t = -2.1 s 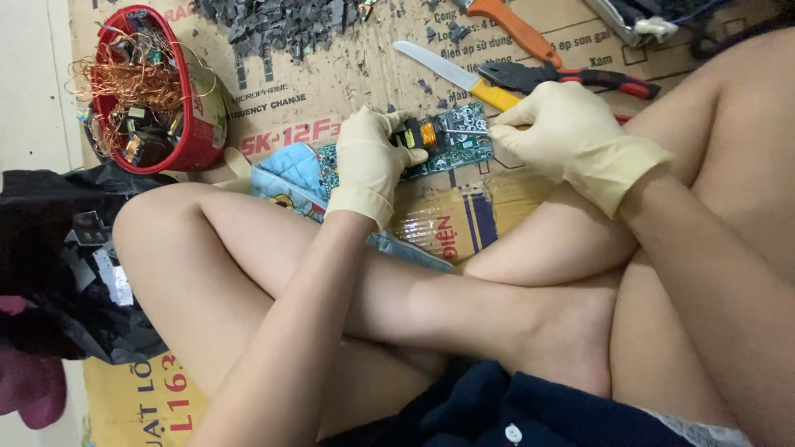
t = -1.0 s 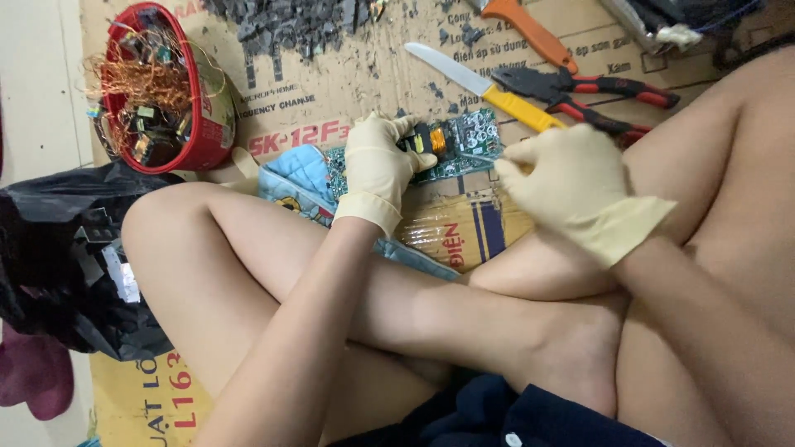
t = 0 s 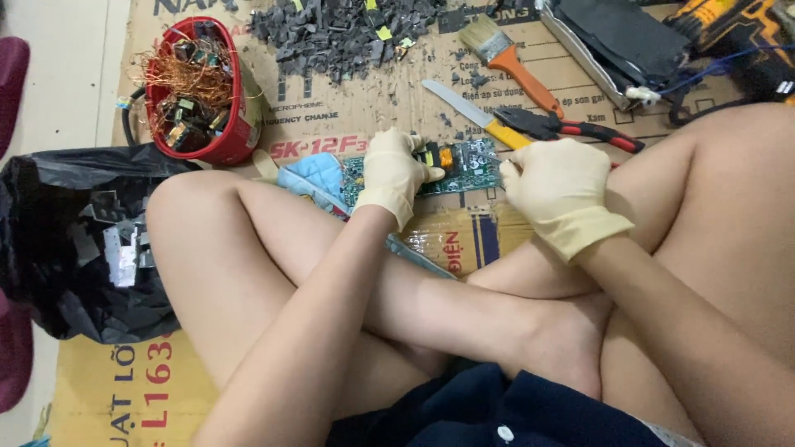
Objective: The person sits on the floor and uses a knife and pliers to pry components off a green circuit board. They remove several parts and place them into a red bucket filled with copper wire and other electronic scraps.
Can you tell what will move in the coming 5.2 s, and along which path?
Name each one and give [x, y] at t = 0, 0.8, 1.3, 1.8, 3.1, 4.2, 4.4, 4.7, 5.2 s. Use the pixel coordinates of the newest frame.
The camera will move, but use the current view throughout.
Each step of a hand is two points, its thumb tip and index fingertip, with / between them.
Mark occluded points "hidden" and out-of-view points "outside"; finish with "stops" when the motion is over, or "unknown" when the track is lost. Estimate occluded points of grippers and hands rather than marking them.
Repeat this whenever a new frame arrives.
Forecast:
screwdriver with amber handle: [513, 164] [507, 155] [503, 149] [493, 148] [493, 145] [501, 132] [502, 129] hidden hidden
right hand: [511, 167]/[515, 167] [493, 148]/[512, 158] [501, 147]/[521, 156] [492, 147]/[512, 149] [489, 140]/[508, 150] [500, 141]/[506, 146] [512, 123]/[547, 114] [518, 136]/[533, 126] [536, 137]/[546, 128]

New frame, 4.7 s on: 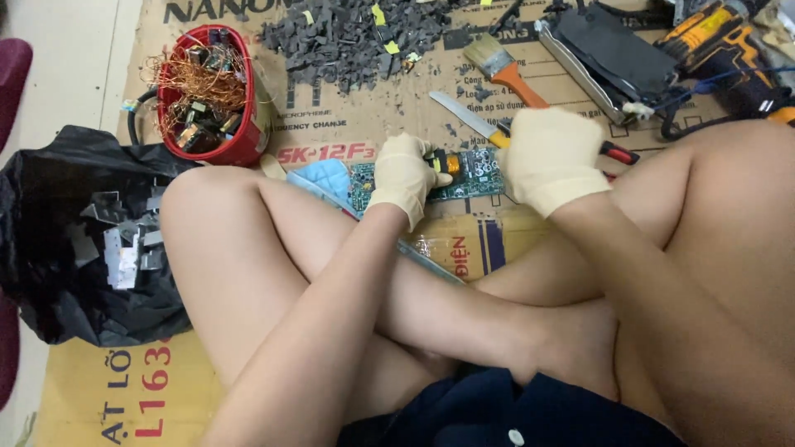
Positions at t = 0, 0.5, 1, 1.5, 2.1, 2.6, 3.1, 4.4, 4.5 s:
right hand: [522, 152]/[536, 144] [539, 153]/[548, 146] [525, 147]/[525, 145] [525, 158]/[530, 157] [519, 166]/[520, 160] [516, 158]/[516, 154] [524, 161]/[526, 157] [494, 187]/[508, 181] [498, 183]/[508, 179]

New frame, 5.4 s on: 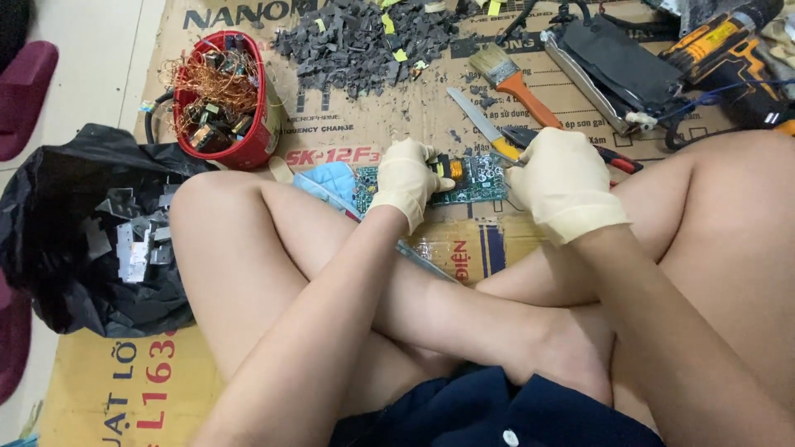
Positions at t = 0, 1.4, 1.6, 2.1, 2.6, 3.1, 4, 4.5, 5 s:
green circuit board with copper coil: [435, 181] [429, 183] [428, 183] [427, 184] [426, 184] [430, 181] [419, 183] [431, 180] [426, 183]
screwdriver with amber handle: [518, 163] [473, 175] [481, 166] [468, 172] [467, 171] [521, 166] [478, 179] [535, 146] [528, 160]
left hand: [449, 188]/[437, 160] [451, 186]/[436, 155] [449, 188]/[436, 158] [450, 188]/[437, 158] [447, 188]/[434, 160] [449, 190]/[437, 156] [432, 204]/[420, 161] [431, 203]/[422, 155] [421, 191]/[425, 166]
right hand: [515, 171]/[529, 171] [480, 177]/[496, 170] [491, 169]/[502, 158] [490, 172]/[494, 172] [469, 176]/[492, 165] [533, 160]/[540, 199] [475, 187]/[480, 175] [536, 142]/[533, 152] [533, 152]/[546, 139]

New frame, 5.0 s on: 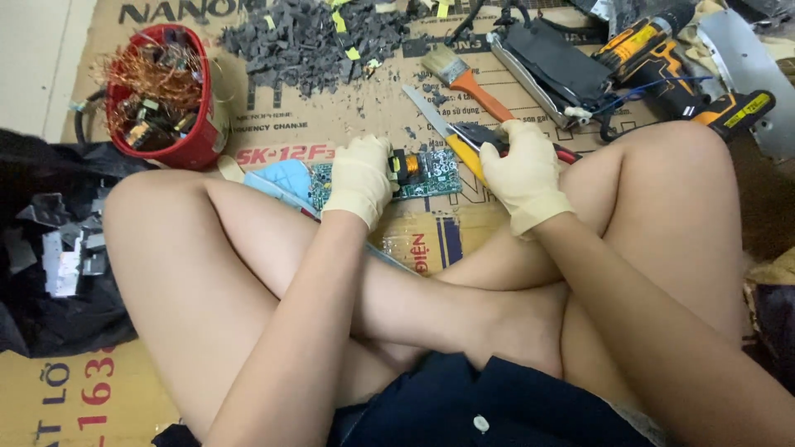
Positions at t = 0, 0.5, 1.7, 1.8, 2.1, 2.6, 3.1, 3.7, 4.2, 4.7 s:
green circuit board with copper coil: [388, 178] [359, 100] [420, 120] [418, 116] [422, 122] [416, 94] [345, 32] [343, 48] [306, 51] [325, 59]
screwdriver with amber handle: [482, 150] [486, 143] [507, 165] stops
left hand: [383, 185]/[385, 161] [376, 121]/[359, 59] [420, 156]/[422, 83] [418, 154]/[422, 80] [431, 159]/[426, 68] [388, 95]/[276, 52] [349, 66]/[363, 47] [361, 68]/[367, 58] [323, 59]/[331, 55] [342, 55]/[342, 71]
right hand: [486, 143]/[497, 132] [479, 135]/[483, 130] [489, 112]/[495, 100] [483, 113]/[489, 104] [487, 114]/[492, 110] [499, 104]/[492, 95] [438, 84]/[434, 70] [433, 92]/[431, 91] [437, 64]/[449, 76] [348, 34]/[355, 57]

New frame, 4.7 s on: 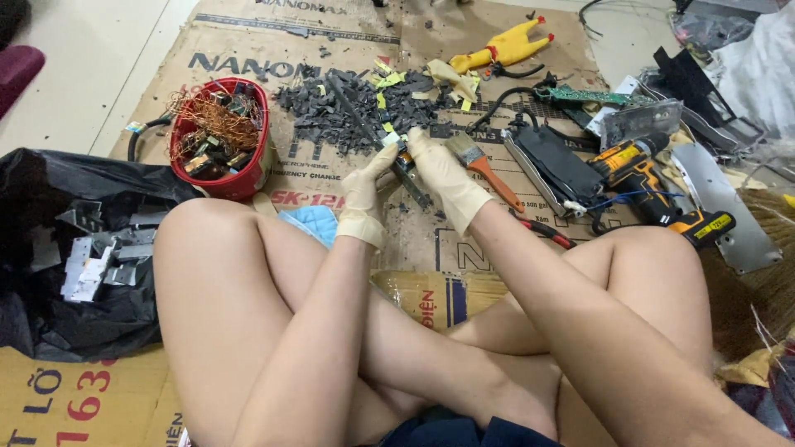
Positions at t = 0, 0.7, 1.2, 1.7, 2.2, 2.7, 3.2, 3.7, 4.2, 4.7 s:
green circuit board with copper coil: [383, 142] [377, 142] [384, 142] [405, 157] [634, 150] [656, 149] [686, 138] [657, 176] [658, 182] [658, 182]
long green circuit board with black cable: [586, 97] [586, 97] [586, 97] [586, 97] [586, 97] [586, 97] [586, 97] [586, 97] [608, 103] [593, 93]
left hand: [399, 142]/[392, 152] [407, 166]/[385, 162] [387, 149]/[387, 147] [401, 152]/[417, 154] [402, 178]/[406, 177] [406, 191]/[407, 182] [403, 192]/[403, 180] [463, 185]/[451, 184] [543, 104]/[529, 110] [568, 82]/[560, 91]
right hand: [409, 128]/[405, 143] [383, 155]/[383, 146] [457, 186]/[420, 209] [468, 185]/[459, 186] [656, 176]/[653, 175] [675, 180]/[668, 171] [686, 172]/[694, 174] [686, 199]/[668, 198] [656, 172]/[633, 173] [646, 180]/[626, 176]

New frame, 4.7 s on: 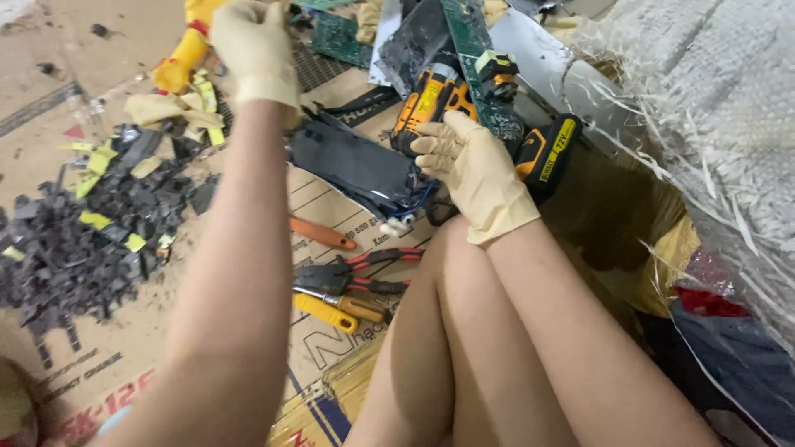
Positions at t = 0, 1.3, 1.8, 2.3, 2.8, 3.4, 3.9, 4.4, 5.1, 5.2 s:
long green circuit board with black cable: [320, 4] [429, 52] [432, 55] [429, 57] [428, 57] [381, 64] [106, 316] outside [108, 433] [114, 425]
left hand: [279, 1]/[280, 20] [419, 126]/[418, 125] [429, 138]/[427, 139] [385, 126]/[381, 122] [376, 139]/[377, 141] [346, 225]/[354, 222] [192, 414]/[107, 361] outside [181, 409]/[146, 377] [193, 398]/[146, 371]
right hand: [457, 116]/[429, 128] [433, 104]/[426, 113] [449, 102]/[427, 114] [452, 103]/[432, 115] [452, 101]/[438, 112] [404, 135]/[410, 131] [246, 331]/[251, 312] [209, 370]/[210, 355] [126, 383]/[174, 362] [116, 339]/[183, 327]

